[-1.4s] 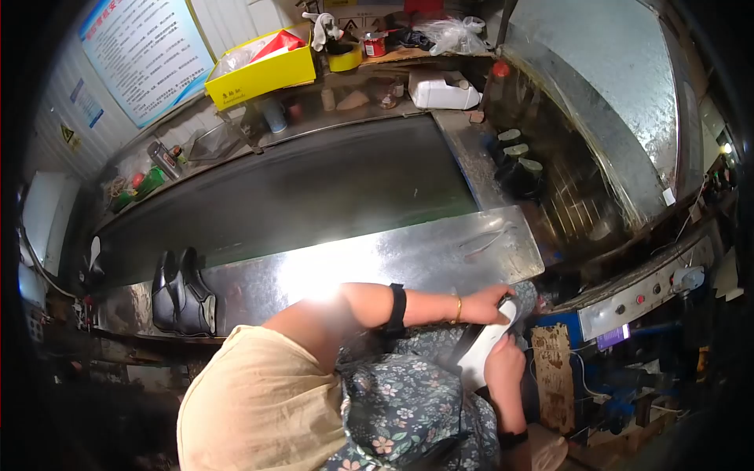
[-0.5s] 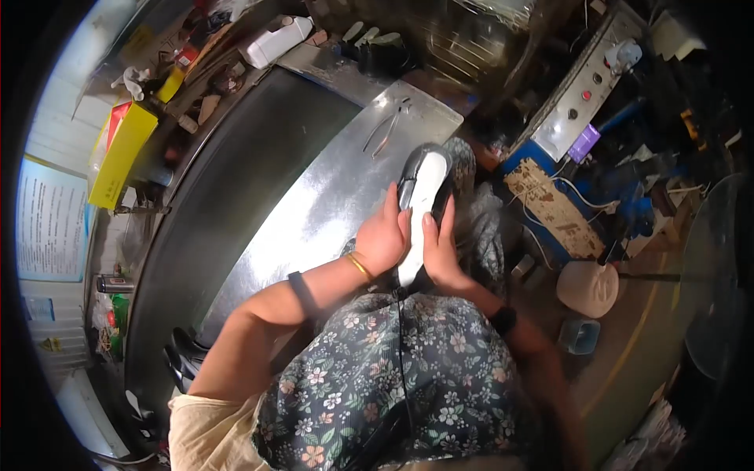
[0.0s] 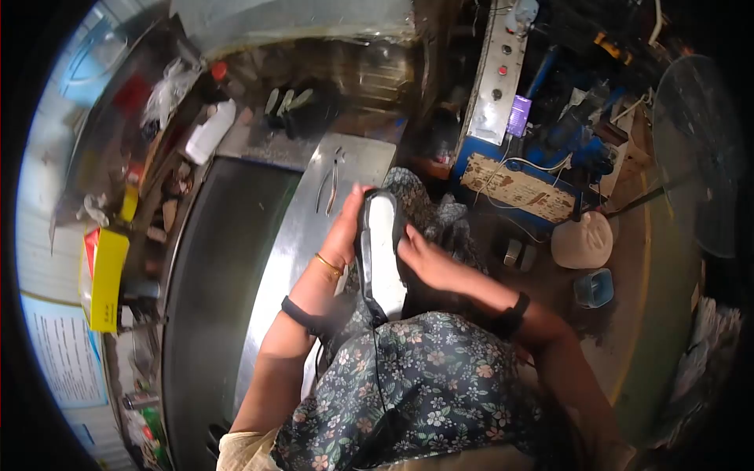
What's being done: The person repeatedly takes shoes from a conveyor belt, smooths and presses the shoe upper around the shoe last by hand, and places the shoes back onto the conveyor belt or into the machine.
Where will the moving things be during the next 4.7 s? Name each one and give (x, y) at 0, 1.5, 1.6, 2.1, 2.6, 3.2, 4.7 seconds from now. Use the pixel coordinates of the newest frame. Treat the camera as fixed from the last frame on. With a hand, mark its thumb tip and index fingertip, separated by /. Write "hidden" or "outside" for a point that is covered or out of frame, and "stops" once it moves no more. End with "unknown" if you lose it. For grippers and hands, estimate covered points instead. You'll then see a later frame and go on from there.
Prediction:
black shoe on a last with white insole: (383, 253) (387, 259) (384, 258) (379, 257) (466, 277) (351, 116) (346, 112)
black shoe on a last with white insole: (220, 436) (220, 436) (220, 436) (220, 436) (220, 436) (220, 436) (358, 277)
left hand: (362, 189)/(375, 188) (386, 227)/(375, 193) (372, 238)/(363, 213) (373, 288)/(363, 278) (413, 291)/(422, 271) (289, 320)/(288, 317) (357, 329)/(323, 284)
right hand: (397, 240)/(401, 220) (387, 217)/(380, 190) (384, 194)/(374, 182) (358, 196)/(352, 194) (522, 264)/(507, 262) (350, 130)/(356, 115) (362, 209)/(351, 178)

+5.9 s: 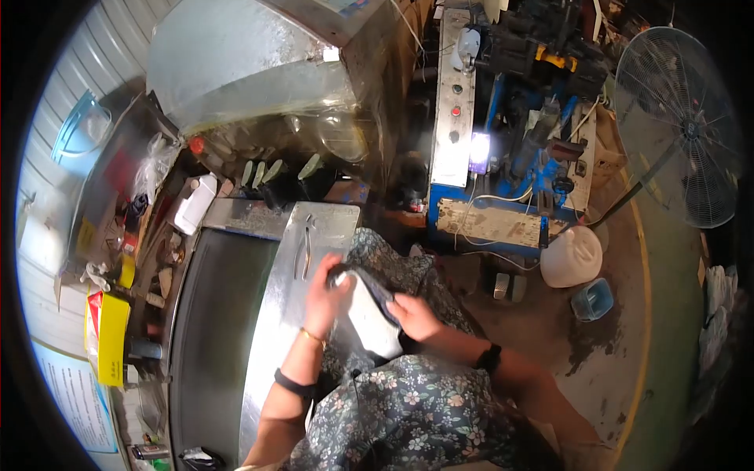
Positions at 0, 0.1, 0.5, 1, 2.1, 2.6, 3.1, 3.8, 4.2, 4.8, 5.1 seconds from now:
black shoe on a last with white insole: (371, 312) (370, 308) (372, 327) (361, 316) (345, 330) (340, 326) (428, 329) (326, 166) (324, 157) stops
black shoe on a last with white insole: (203, 459) (203, 459) (203, 459) (203, 459) (203, 459) (203, 459) (203, 459) (203, 459) (203, 459) (188, 436) (194, 437)
black shoe on a last with white insole: (262, 184) (262, 184) (262, 184) (262, 184) (262, 184) (262, 184) (262, 184) (261, 174) (270, 161) stops
black shoe on a last with white insole: (277, 185) (277, 185) (277, 185) (277, 185) (277, 185) (277, 185) (277, 185) (282, 175) (287, 159) stops
left hand: (347, 281)/(336, 258) (338, 270)/(335, 254) (351, 296)/(345, 282) (323, 286)/(339, 284) (339, 272)/(348, 263) (335, 272)/(338, 262) (392, 337)/(400, 310) (291, 181)/(265, 174) (288, 173)/(274, 168) (222, 439)/(215, 450) (205, 425)/(213, 428)
right hand: (387, 306)/(385, 303) (386, 290)/(388, 291) (366, 305)/(379, 303) (361, 299)/(366, 281) (345, 266)/(337, 267) (340, 271)/(331, 262) (457, 312)/(441, 320) (318, 184)/(338, 155) (328, 188)/(329, 173) (374, 315)/(373, 279) (375, 323)/(375, 290)

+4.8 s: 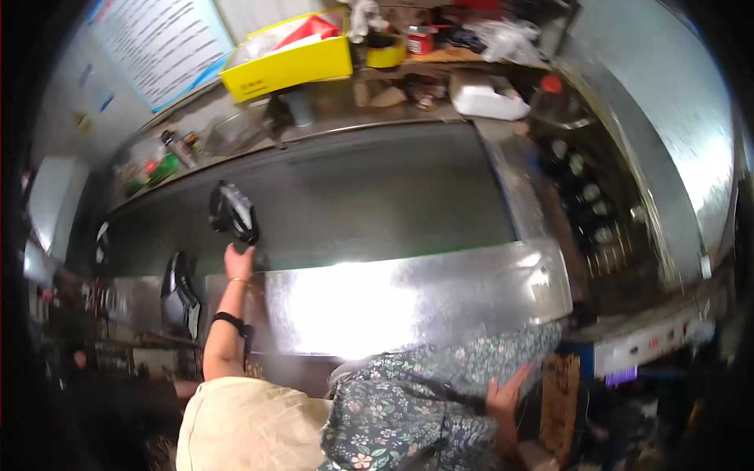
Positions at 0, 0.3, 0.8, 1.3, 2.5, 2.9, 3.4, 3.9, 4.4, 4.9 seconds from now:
black shoe on a last with white insole: (234, 214) (233, 208) (319, 207) (522, 397) (500, 386) (509, 396) (515, 389) (502, 364) (503, 381) (514, 394)
left hand: (254, 248)/(233, 241) (256, 215)/(257, 222) (312, 253)/(321, 253) (528, 369)/(533, 356) (536, 380)/(547, 357) (545, 378)/(555, 356) (559, 358)/(560, 357) (521, 351)/(515, 330) (522, 333)/(524, 337) (553, 367)/(561, 363)
right hand: (492, 380)/(524, 364) (487, 387)/(516, 373) (526, 374)/(532, 365) (566, 389)/(578, 379) (540, 396)/(520, 385) (538, 391)/(544, 387) (538, 398)/(536, 381) (522, 375)/(538, 365) (506, 395)/(532, 380) (560, 367)/(554, 352)

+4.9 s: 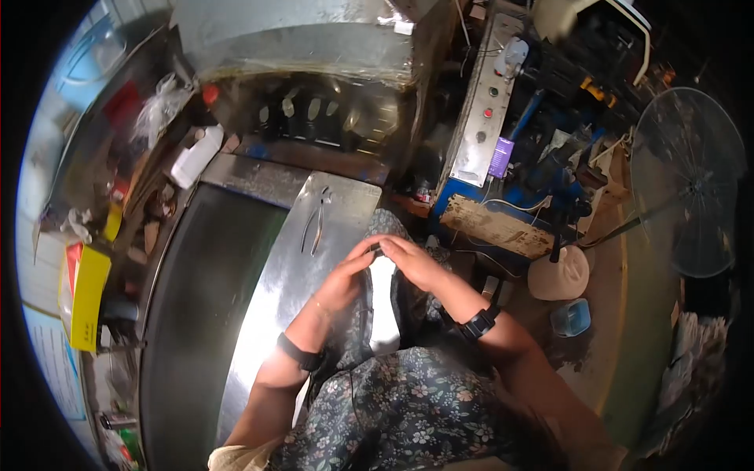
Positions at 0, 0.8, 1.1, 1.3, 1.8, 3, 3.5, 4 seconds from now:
black shoe on a last with white insole: (383, 300) (384, 299) (430, 300) (470, 332) (406, 226) (297, 151) stops
left hand: (374, 251)/(384, 238) (405, 282)/(394, 240) (457, 347)/(465, 298) (451, 332)/(464, 317) (331, 246)/(318, 225) (328, 244)/(312, 223) (256, 314)/(240, 298) outside
right hand: (383, 242)/(369, 240) (398, 267)/(393, 236) (489, 265)/(451, 244) (498, 308)/(473, 301) (450, 209)/(431, 204) (273, 165)/(287, 136) (373, 301)/(369, 297) (373, 296)/(369, 294)

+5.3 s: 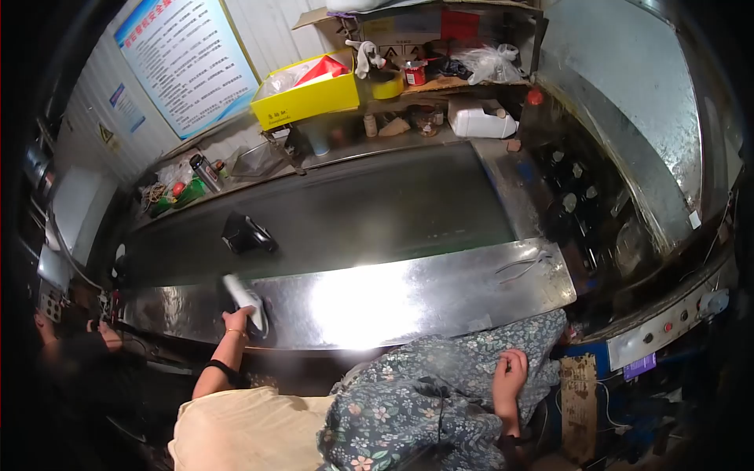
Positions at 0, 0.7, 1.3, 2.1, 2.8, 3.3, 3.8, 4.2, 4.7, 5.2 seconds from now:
black shoe on a last with white insole: (245, 304) (508, 387) (518, 395) (519, 377) (504, 356) (503, 360) (499, 367) (501, 365) (540, 409) (580, 336)
left hand: (252, 308)/(229, 311) (542, 349)/(542, 338) (567, 354)/(563, 355) (545, 349)/(551, 331) (532, 331)/(519, 325) (514, 335)/(521, 323) (546, 338)/(554, 340) (540, 343)/(553, 330) (518, 444)/(557, 430) (418, 269)/(421, 264)
right hand: (504, 360)/(504, 356) (542, 380)/(557, 357) (540, 385)/(556, 366) (542, 364)/(539, 365) (527, 353)/(530, 354) (514, 366)/(530, 357) (558, 337)/(550, 324) (550, 340)/(548, 323) (559, 415)/(559, 392) (597, 363)/(595, 355)

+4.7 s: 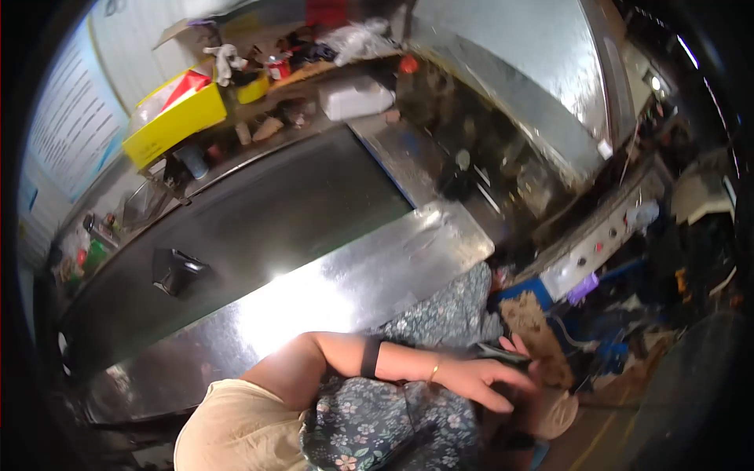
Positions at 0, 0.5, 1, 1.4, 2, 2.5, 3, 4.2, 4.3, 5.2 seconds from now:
black shoe on a last with white insole: (501, 367) (511, 284) (476, 187) stops
black shoe on a last with white insole: (177, 271) (177, 271) (183, 267) (189, 269) (206, 262) (459, 346) (475, 359) (467, 342) (466, 337) (441, 336)
left hand: (494, 409)/(527, 382) (325, 270)/(326, 264) (215, 259)/(205, 275) (207, 258)/(210, 261) (218, 273)/(222, 271) (394, 379)/(411, 342) (473, 280)/(480, 288) (471, 313)/(472, 289) (471, 309)/(472, 286) (445, 308)/(436, 291)
right hand: (522, 366)/(512, 344) (538, 303)/(534, 296) (472, 231)/(475, 221) (514, 386)/(516, 381) (502, 367)/(503, 361) (490, 290)/(493, 270) (475, 326)/(480, 305) (471, 321)/(472, 329) (470, 316)/(472, 322) (450, 326)/(467, 317)

